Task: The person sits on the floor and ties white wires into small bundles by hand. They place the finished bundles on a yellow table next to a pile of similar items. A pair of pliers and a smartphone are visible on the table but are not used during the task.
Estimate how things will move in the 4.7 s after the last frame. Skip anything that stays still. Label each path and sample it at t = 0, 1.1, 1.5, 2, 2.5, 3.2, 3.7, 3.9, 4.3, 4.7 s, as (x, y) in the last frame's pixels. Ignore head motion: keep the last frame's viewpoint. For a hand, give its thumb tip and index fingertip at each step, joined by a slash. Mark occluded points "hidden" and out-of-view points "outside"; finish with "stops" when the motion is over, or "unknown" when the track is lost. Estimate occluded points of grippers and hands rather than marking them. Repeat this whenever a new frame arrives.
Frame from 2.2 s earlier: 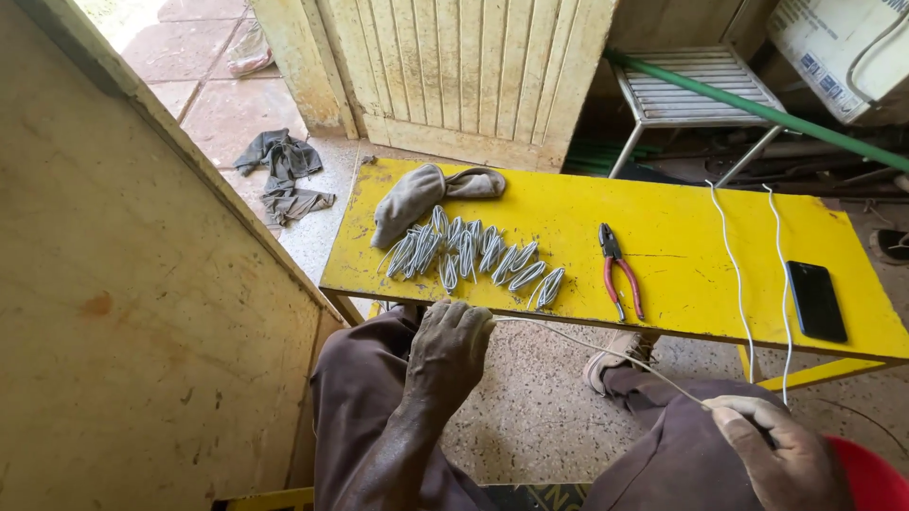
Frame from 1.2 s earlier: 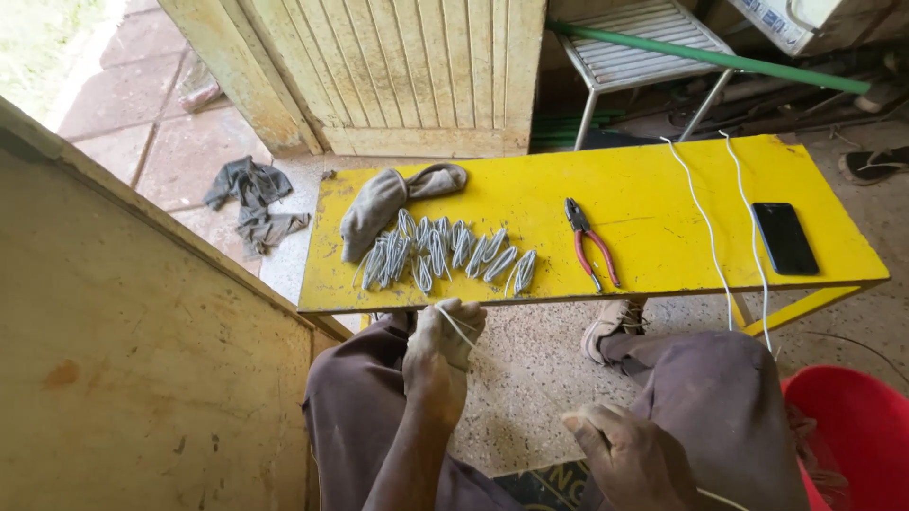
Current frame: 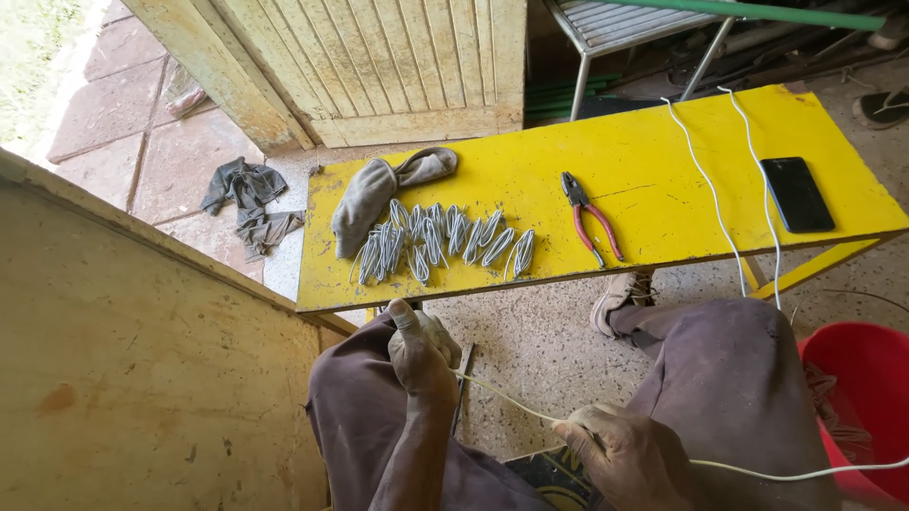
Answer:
white wire: (518, 405) (570, 338) (509, 336) (513, 346) (481, 368) (575, 362) (575, 369) (572, 366) (545, 341) (538, 363)
left hand: (392, 308)/(437, 351) (495, 340)/(506, 361) (470, 320)/(491, 310) (448, 309)/(506, 335) (422, 317)/(473, 356) (565, 366)/(552, 365) (562, 367)/(548, 394) (558, 369)/(545, 392) (522, 336)/(549, 353) (502, 337)/(536, 345)
right hand: (562, 425)/(572, 437) (622, 352)/(626, 347) (565, 397)/(580, 421) (589, 377)/(594, 385) (545, 415)/(548, 423) (611, 382)/(616, 382) (610, 383)/(620, 384) (628, 372)/(625, 371) (606, 374)/(613, 406) (566, 387)/(573, 408)

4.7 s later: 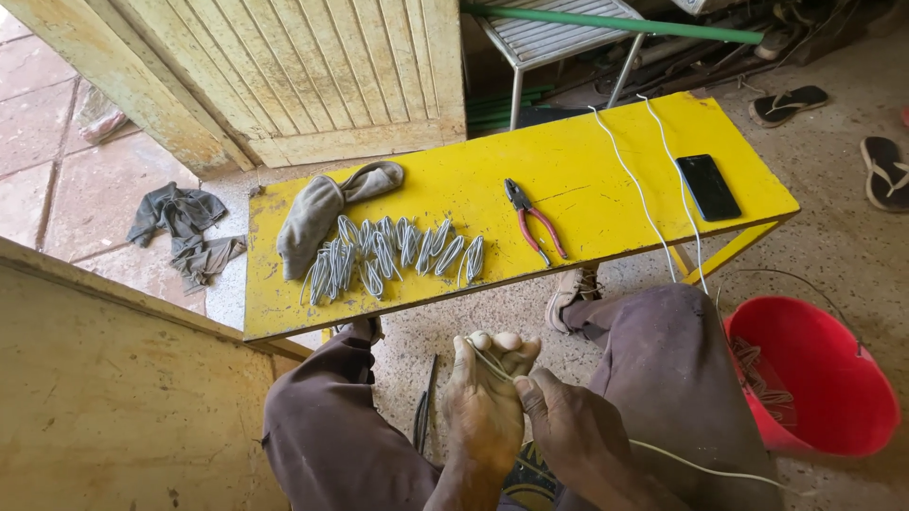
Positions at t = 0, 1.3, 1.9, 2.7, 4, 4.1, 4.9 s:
white wire: (493, 363) (529, 358) (490, 356) (491, 356) (461, 347) (449, 347) (503, 348)
left hand: (456, 342)/(489, 346) (509, 369)/(511, 385) (455, 334)/(485, 336) (464, 339)/(488, 329) (431, 322)/(455, 331) (414, 323)/(440, 321) (492, 366)/(496, 346)
right hand: (521, 383)/(531, 403) (596, 357)/(615, 357) (533, 381)/(530, 407) (529, 393)/(534, 420) (536, 364)/(519, 330) (525, 396)/(498, 346) (567, 363)/(536, 353)

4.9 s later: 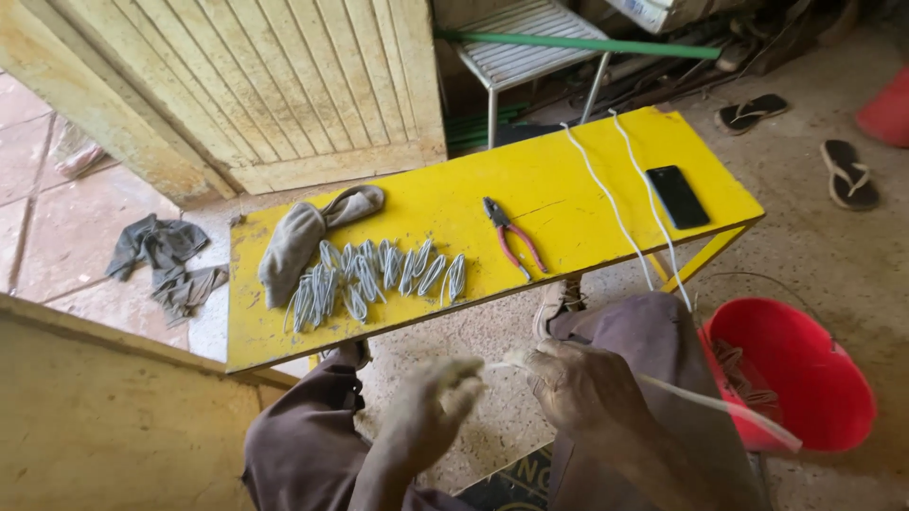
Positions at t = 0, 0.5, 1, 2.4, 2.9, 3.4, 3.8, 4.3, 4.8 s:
white wire: (490, 366) (474, 343) (389, 362) (427, 346) (420, 386) (440, 391) (457, 387) (433, 376) (417, 385)
left hand: (479, 385)/(483, 364) (462, 362)/(461, 367) (353, 348)/(378, 341) (420, 349)/(424, 369) (388, 352)/(419, 363) (419, 354)/(426, 337) (450, 360)/(444, 419) (407, 347)/(436, 368) (371, 351)/(409, 364)
right hand: (553, 378)/(523, 369) (563, 316)/(574, 317) (467, 382)/(463, 384) (499, 361)/(490, 375) (439, 417)/(460, 458) (466, 399)/(505, 418) (476, 373)/(503, 372) (461, 387)/(437, 400) (462, 385)/(430, 400)

